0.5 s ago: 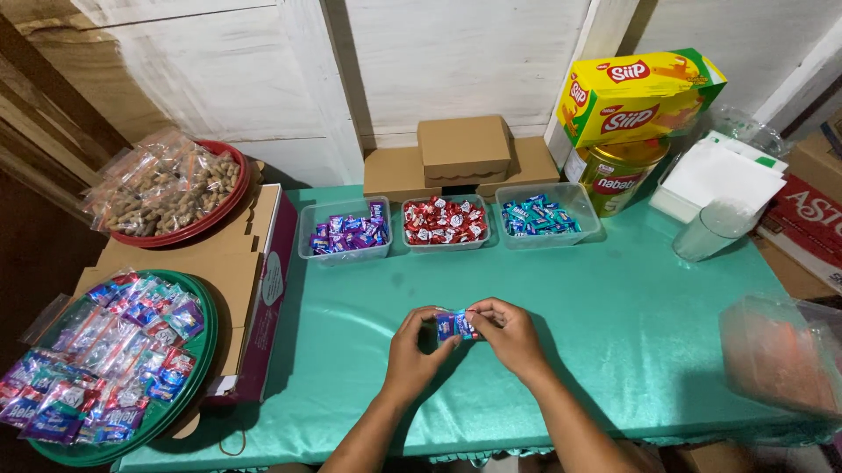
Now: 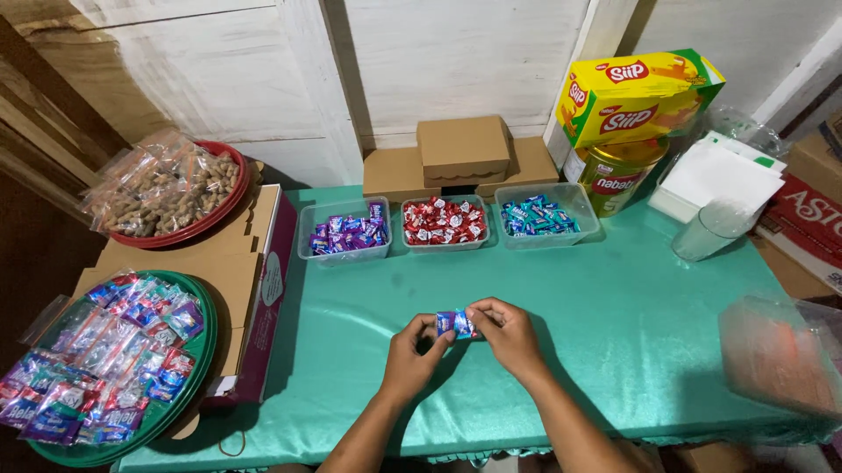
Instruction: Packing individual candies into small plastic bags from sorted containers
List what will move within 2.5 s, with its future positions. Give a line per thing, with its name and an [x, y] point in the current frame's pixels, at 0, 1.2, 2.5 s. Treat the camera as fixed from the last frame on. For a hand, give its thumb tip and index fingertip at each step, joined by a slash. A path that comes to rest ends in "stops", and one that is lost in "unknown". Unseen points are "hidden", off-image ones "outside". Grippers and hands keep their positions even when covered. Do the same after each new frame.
small plastic bag of candies: [455, 325] [446, 322] [461, 304]
left hand: [451, 338]/[447, 329] [440, 328]/[440, 321] [430, 319]/[430, 306]
right hand: [471, 316]/[466, 314] [458, 332]/[450, 317] [476, 319]/[483, 292]

